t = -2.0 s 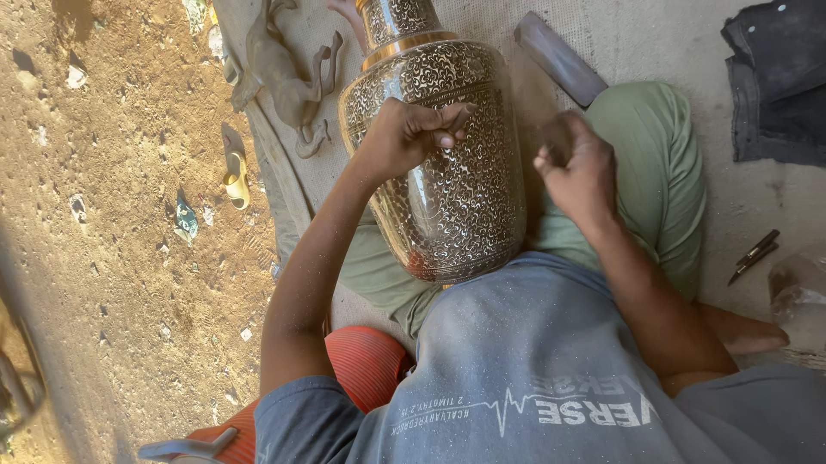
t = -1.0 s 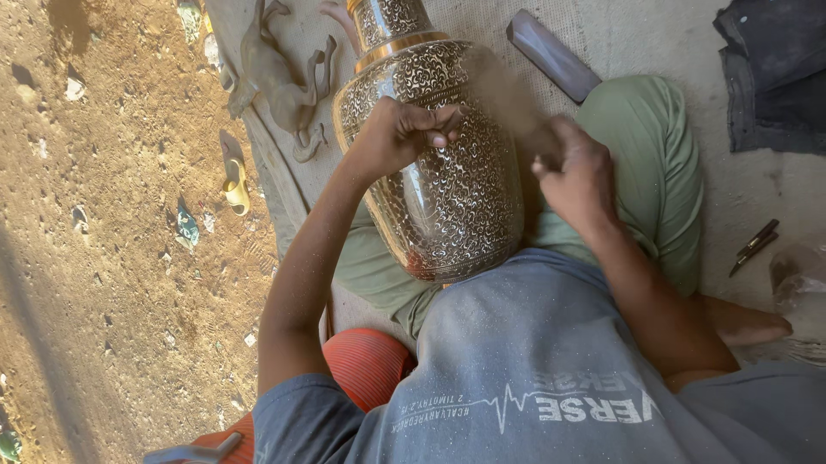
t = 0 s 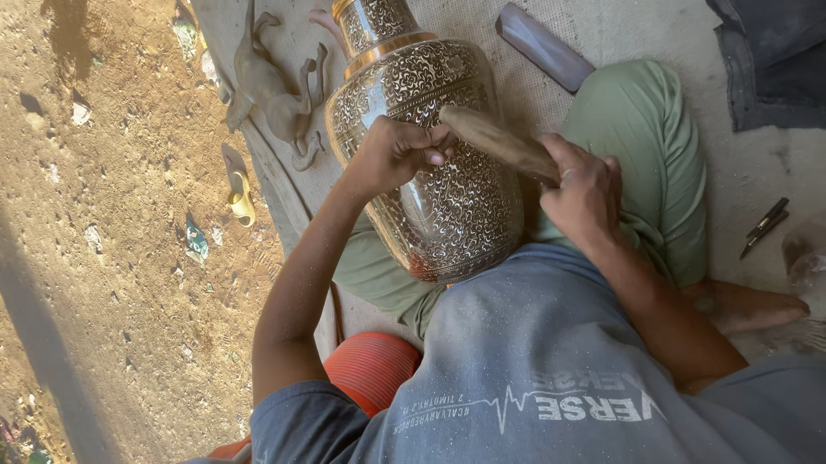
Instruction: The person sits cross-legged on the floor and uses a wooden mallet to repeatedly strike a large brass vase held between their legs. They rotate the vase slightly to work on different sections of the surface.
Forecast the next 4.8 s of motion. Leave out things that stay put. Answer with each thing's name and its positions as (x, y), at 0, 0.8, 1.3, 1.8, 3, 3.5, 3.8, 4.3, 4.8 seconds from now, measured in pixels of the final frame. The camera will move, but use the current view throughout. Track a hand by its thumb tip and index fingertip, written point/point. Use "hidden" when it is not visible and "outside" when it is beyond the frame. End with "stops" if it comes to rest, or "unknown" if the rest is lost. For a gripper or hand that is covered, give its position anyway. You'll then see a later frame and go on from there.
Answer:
wooden mallet: (506, 146) (502, 149) (560, 117) (503, 146) (511, 137) (511, 128) (560, 102) (508, 131) (564, 96)
right hand: (554, 177)/(541, 136) (548, 180)/(535, 146) (528, 174)/(542, 138) (549, 178)/(540, 145) (538, 164)/(535, 143) (540, 161)/(543, 135) (533, 164)/(546, 134) (540, 166)/(537, 133) (529, 168)/(543, 129)

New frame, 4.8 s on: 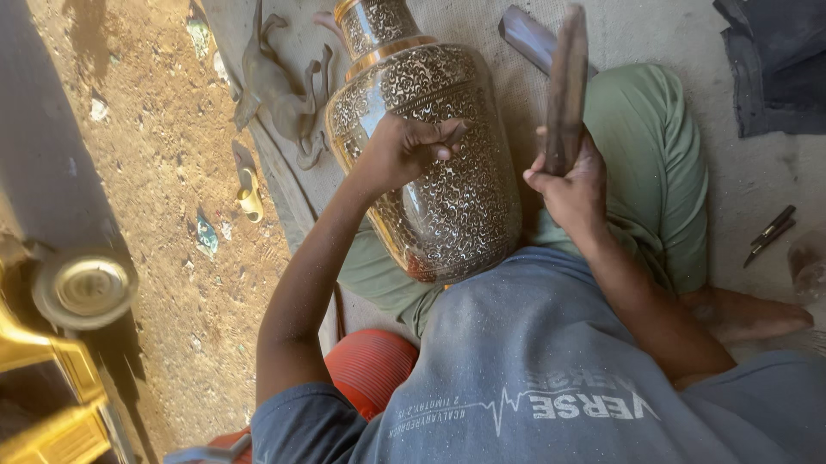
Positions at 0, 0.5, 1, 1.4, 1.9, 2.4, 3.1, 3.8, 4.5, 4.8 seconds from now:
wooden mallet: (567, 98) (522, 129) (538, 92) (514, 46) (488, 70) (491, 78) (484, 90) (489, 51) (505, 58) (539, 10)
small metal chisel: (453, 137) (465, 130) (442, 120) (436, 121) (433, 125) (435, 125) (438, 127) (439, 124) (450, 116) (448, 112)
left hand: (455, 149)/(462, 133) (461, 147)/(475, 128) (456, 140)/(443, 106) (451, 136)/(433, 103) (443, 137)/(433, 109) (444, 138)/(438, 113) (446, 135)/(442, 111) (446, 138)/(440, 107) (459, 131)/(451, 98) (455, 124)/(449, 93)
right hand: (531, 169)/(545, 130) (552, 168)/(548, 137) (558, 140)/(574, 88) (543, 84)/(520, 25) (543, 90)/(515, 56) (553, 91)/(511, 48) (552, 96)/(514, 71) (524, 97)/(517, 62) (552, 79)/(525, 35) (525, 70)/(522, 20)

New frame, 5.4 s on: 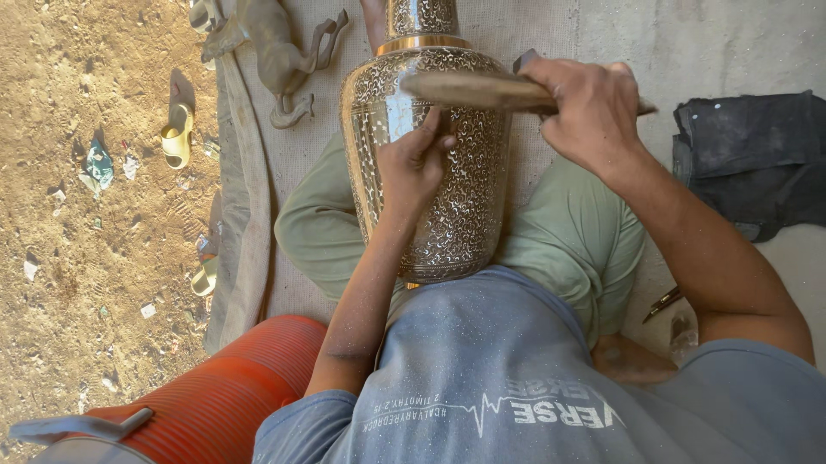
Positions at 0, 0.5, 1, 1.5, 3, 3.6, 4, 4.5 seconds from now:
wooden mallet: (497, 92) (502, 58) (487, 91) (481, 69) (517, 96) (529, 91) (524, 95) (529, 101)
small metal chisel: (443, 122) (442, 118) (442, 123) (444, 116) (387, 109) (428, 101) (469, 105) (477, 114)
left hand: (447, 131)/(445, 100) (447, 134)/(442, 103) (447, 133)/(443, 103) (451, 130)/(443, 98) (406, 122)/(385, 90) (444, 122)/(421, 78) (470, 119)/(484, 85) (472, 122)/(489, 97)
right hand: (543, 103)/(526, 81) (528, 106)/(516, 76) (544, 97)/(524, 81) (521, 101)/(516, 72) (529, 140)/(552, 94) (537, 144)/(555, 101) (547, 139)/(554, 98) (558, 146)/(557, 112)

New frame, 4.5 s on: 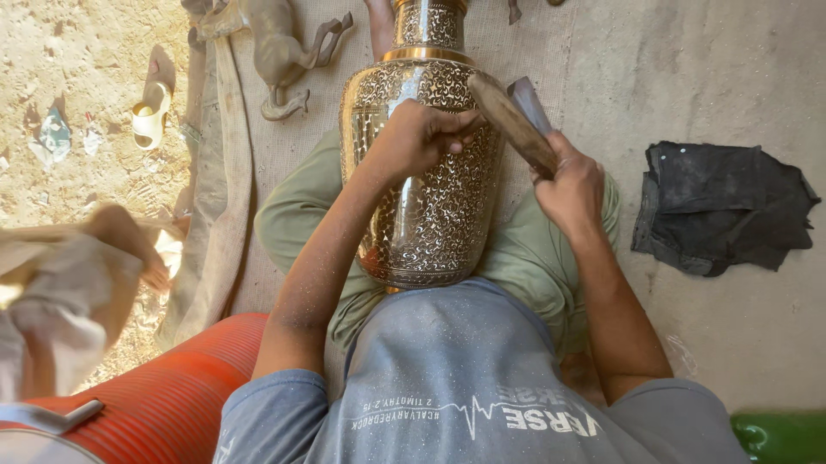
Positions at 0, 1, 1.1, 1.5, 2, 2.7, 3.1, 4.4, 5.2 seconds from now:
wooden mallet: (516, 125) (553, 88) (513, 113) (516, 113) (531, 110) (525, 65) (514, 60) (515, 70) (514, 71)
small metal chisel: (469, 130) (465, 120) (464, 121) (467, 120) (465, 120) (447, 128) (448, 122) (461, 112) (454, 126)
left hand: (464, 137)/(482, 115) (466, 131)/(479, 101) (462, 134)/(478, 106) (466, 132)/(483, 107) (463, 127)/(480, 98) (453, 139)/(449, 103) (456, 135)/(447, 100) (470, 124)/(461, 89) (464, 138)/(448, 104)
right hand: (539, 170)/(541, 138) (527, 149)/(539, 118) (544, 154)/(542, 133) (547, 155)/(543, 137) (540, 160)/(541, 128) (542, 110)/(529, 79) (571, 93)/(552, 51) (565, 72)/(539, 60) (574, 93)/(551, 71)

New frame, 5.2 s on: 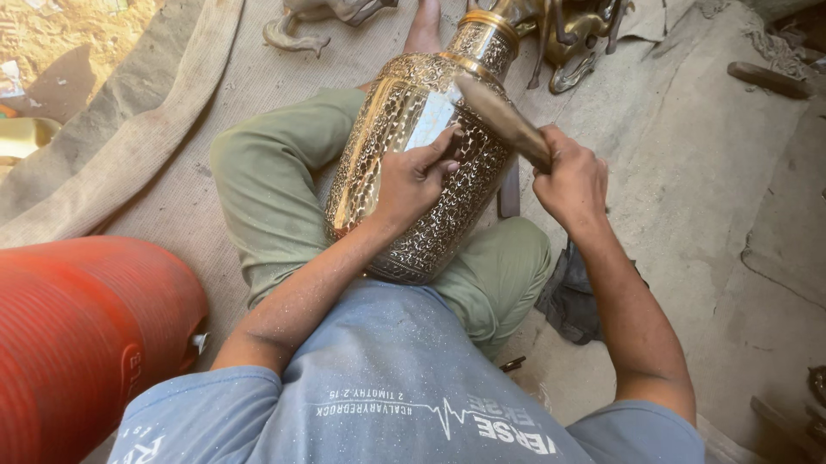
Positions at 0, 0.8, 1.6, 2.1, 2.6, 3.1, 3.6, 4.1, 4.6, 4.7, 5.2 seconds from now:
wooden mallet: (508, 125) (522, 89) (506, 124) (517, 104) (481, 133) (475, 128) (471, 212) (467, 220) (489, 232) (445, 223) (488, 235)
small metal chisel: (454, 144) (450, 144) (456, 144) (458, 144) (442, 149) (414, 137) (445, 182) (440, 190) (434, 189) (431, 188) (428, 187)
left hand: (456, 159)/(460, 124) (453, 157)/(456, 121) (457, 157)/(462, 119) (461, 158)/(462, 121) (449, 159)/(453, 130) (420, 155)/(425, 125) (433, 193)/(458, 181) (431, 196)/(453, 193) (427, 194)/(445, 191) (422, 195)/(437, 194) (415, 194)/(434, 191)
right hand: (545, 166)/(535, 140) (554, 127)/(550, 90) (558, 142)/(532, 110) (537, 146)/(533, 114) (532, 149)/(512, 122) (511, 174)/(514, 149) (445, 252)/(469, 236) (449, 248)/(461, 235) (441, 248)/(466, 237) (439, 252)/(455, 234) (438, 250)/(465, 237)

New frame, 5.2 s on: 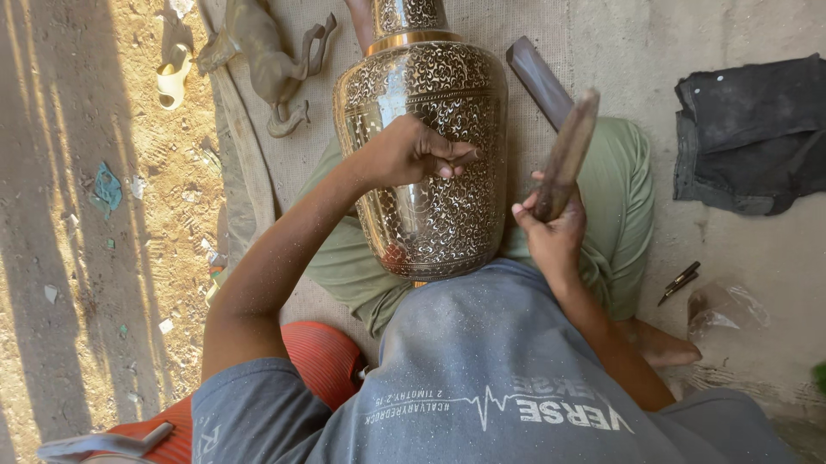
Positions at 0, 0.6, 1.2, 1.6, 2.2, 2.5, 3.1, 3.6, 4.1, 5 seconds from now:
wooden mallet: (565, 157) (555, 161) (556, 158) (593, 154) (527, 155) (511, 140) (511, 130) (473, 161) (501, 139) (501, 167)
small metal chisel: (462, 159) (458, 159) (456, 159) (466, 162) (447, 142) (449, 156) (432, 163) (422, 162) (424, 161) (446, 164)
left hand: (454, 172)/(470, 157) (452, 172)/(464, 161) (453, 170)/(466, 159) (457, 173)/(478, 161) (446, 162)/(460, 130) (448, 172)/(461, 142) (432, 175)/(442, 155) (425, 166)/(433, 164) (422, 172)/(431, 162) (446, 172)/(456, 169)
right hand: (520, 203)/(540, 175) (510, 209)/(531, 174) (522, 204)/(536, 176) (524, 197)/(544, 166) (525, 205)/(541, 177) (530, 181)/(543, 137) (507, 185)/(517, 155) (512, 184)/(505, 156) (499, 188)/(516, 151) (529, 199)/(526, 165)

